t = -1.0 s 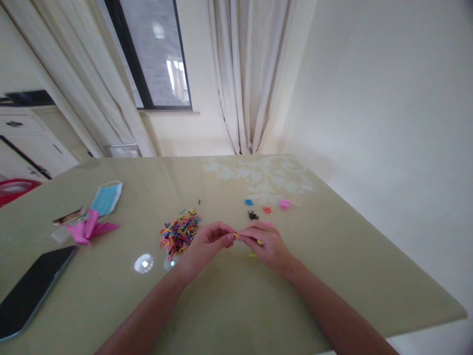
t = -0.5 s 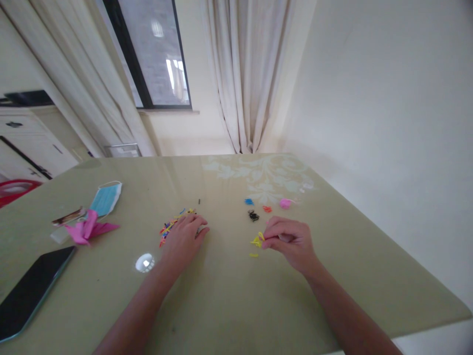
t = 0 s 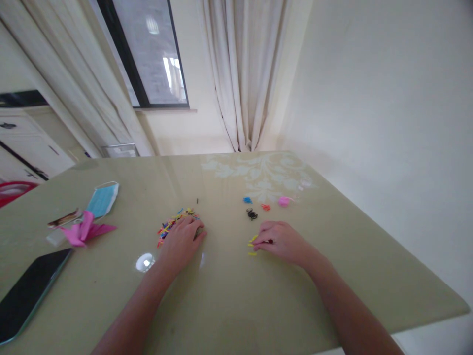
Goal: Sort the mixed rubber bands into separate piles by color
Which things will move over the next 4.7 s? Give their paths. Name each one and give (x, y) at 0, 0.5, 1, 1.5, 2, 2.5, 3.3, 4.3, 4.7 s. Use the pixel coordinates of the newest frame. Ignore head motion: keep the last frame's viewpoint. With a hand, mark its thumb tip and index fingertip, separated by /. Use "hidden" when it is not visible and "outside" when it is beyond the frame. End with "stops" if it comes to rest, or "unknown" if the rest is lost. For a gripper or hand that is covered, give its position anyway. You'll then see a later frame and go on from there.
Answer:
pink rubber band: hidden hidden hidden hidden hidden (223, 230) (277, 223) (269, 221) hidden
left hand: (203, 230)/(203, 231) (204, 230)/(204, 232) (202, 237)/(203, 232) (198, 235)/(199, 239) (198, 216)/(198, 217) (223, 228)/(222, 226) (196, 226)/(200, 222) (199, 218)/(200, 220) (200, 215)/(202, 218)
right hand: (252, 246)/(252, 248) (253, 259)/(250, 239) (254, 254)/(250, 243) (253, 246)/(251, 240) (251, 237)/(251, 235) (237, 244)/(237, 232) (282, 220)/(280, 220) (267, 220)/(269, 218) (271, 221)/(270, 223)

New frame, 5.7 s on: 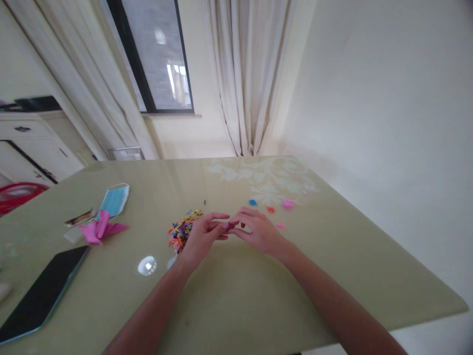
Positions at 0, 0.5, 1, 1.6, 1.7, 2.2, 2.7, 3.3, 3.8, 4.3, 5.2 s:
blue rubber band: (228, 226) (240, 224) (268, 204) (256, 199) hidden hidden hidden hidden hidden hidden hidden
blue rubber band: hidden hidden hidden hidden (219, 225) (230, 223) (243, 219) (255, 199) hidden hidden hidden
black rubber band: hidden hidden hidden hidden hidden hidden hidden (215, 222) (220, 216) (229, 222) (251, 215)
left hand: (232, 223)/(229, 218) (226, 221)/(228, 221) (208, 228)/(209, 232) (214, 219)/(216, 222) (220, 219)/(221, 219) (232, 226)/(229, 224) (218, 219)/(218, 221) (212, 223)/(213, 225) (216, 217)/(218, 219) (225, 222)/(227, 222) (204, 226)/(207, 221)
right hand: (231, 230)/(231, 227) (244, 227)/(242, 226) (267, 209)/(265, 207) (256, 199)/(253, 201) (252, 203)/(249, 204) (233, 234)/(233, 231) (248, 217)/(245, 220) (261, 200)/(258, 201) (256, 198)/(253, 201) (233, 221)/(233, 218) (258, 218)/(258, 225)

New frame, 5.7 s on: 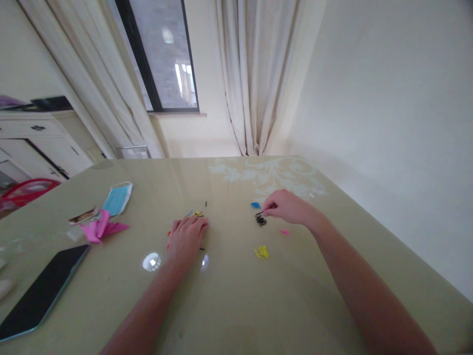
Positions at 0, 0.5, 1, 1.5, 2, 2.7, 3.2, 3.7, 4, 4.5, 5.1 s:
orange rubber band: hidden hidden (229, 231) (231, 229) (234, 226) (258, 220) (275, 213) hidden hidden hidden hidden
blue rubber band: hidden hidden hidden hidden hidden hidden hidden hidden (236, 236) (270, 216) (260, 201)
left hand: (205, 225)/(207, 226) (212, 222)/(214, 224) (228, 231)/(229, 230) (231, 233)/(229, 230) (225, 228)/(225, 225) (209, 228)/(211, 230) (208, 223)/(208, 224) (222, 223)/(222, 222) (237, 233)/(233, 233) (222, 226)/(224, 223) (212, 232)/(219, 231)
right hand: (265, 213)/(264, 217) (266, 215)/(263, 218) (233, 233)/(232, 227) (234, 228)/(233, 230) (239, 225)/(239, 228) (267, 220)/(265, 227) (281, 213)/(278, 216) (271, 212)/(269, 213) (239, 241)/(239, 236) (271, 220)/(267, 218) (264, 201)/(261, 203)

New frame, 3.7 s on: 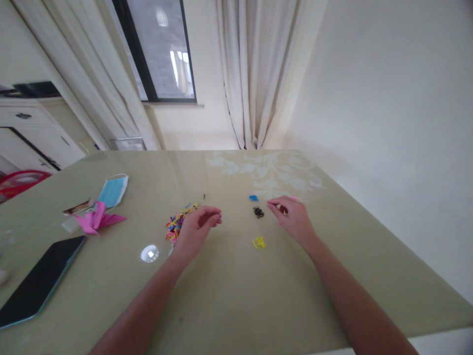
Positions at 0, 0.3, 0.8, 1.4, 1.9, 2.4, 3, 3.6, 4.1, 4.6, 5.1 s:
blue rubber band: hidden (235, 228) (269, 208) (258, 194) hidden hidden hidden hidden hidden hidden hidden
orange rubber band: hidden hidden hidden hidden hidden hidden (236, 226) (244, 219) (270, 198) (272, 204) hidden
left hand: (220, 215)/(221, 214) (236, 225)/(232, 225) (221, 218)/(223, 215) (211, 224)/(218, 223) (222, 220)/(227, 217) (231, 227)/(234, 217) (236, 230)/(236, 229) (221, 218)/(224, 218) (206, 220)/(208, 221) (207, 214)/(212, 213) (231, 226)/(230, 217)
right hand: (269, 205)/(267, 206) (238, 232)/(237, 227) (269, 211)/(266, 209) (262, 194)/(260, 196) (259, 197)/(255, 198) (231, 229)/(229, 230) (237, 226)/(235, 227) (249, 220)/(245, 221) (275, 202)/(271, 201) (278, 203)/(272, 205) (242, 225)/(240, 219)

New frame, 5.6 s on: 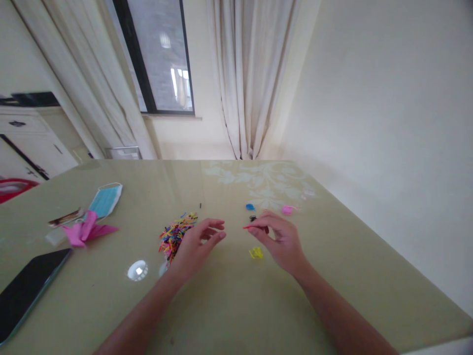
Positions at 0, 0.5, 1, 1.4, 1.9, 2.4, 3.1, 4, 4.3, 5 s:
orange rubber band: (246, 227) (270, 227) (267, 213) hidden hidden hidden hidden hidden hidden hidden
black rubber band: hidden hidden (199, 229) (213, 224) (234, 232) (261, 244) (253, 219) hidden hidden hidden
left hand: (223, 232)/(222, 225) (198, 229)/(198, 230) (196, 226)/(201, 224) (210, 222)/(211, 220) (225, 232)/(227, 231) (201, 231)/(202, 231) (205, 223)/(209, 221) (230, 238)/(230, 231) stops
right hand: (249, 230)/(247, 231) (272, 225)/(269, 227) (272, 211)/(268, 213) (253, 218)/(252, 218) (238, 234)/(235, 236) (265, 245)/(263, 244) (256, 218)/(252, 219) (233, 238)/(229, 237) (233, 237)/(229, 238) (235, 236)/(233, 238)

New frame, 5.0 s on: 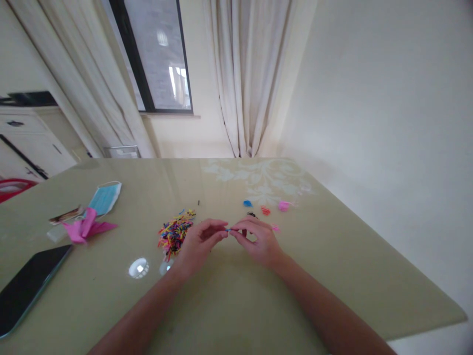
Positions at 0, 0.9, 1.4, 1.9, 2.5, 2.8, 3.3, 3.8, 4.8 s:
blue rubber band: (229, 230) (252, 202) hidden hidden hidden hidden hidden hidden hidden
black rubber band: hidden hidden hidden hidden (247, 210) (257, 212) (252, 211) hidden hidden
left hand: (227, 231)/(227, 227) (202, 226)/(206, 227) (204, 224)/(207, 227) (222, 228)/(223, 228) (210, 233)/(211, 230) (207, 231)/(210, 236) (210, 229)/(212, 234) (220, 226)/(219, 227) (216, 229)/(217, 230)
right hand: (233, 231)/(231, 232) (256, 202)/(254, 205) (255, 204)/(249, 205) (226, 231)/(226, 227) (254, 213)/(254, 213) (260, 215)/(260, 212) (255, 210)/(254, 213) (250, 212)/(248, 215) (254, 217)/(246, 227)

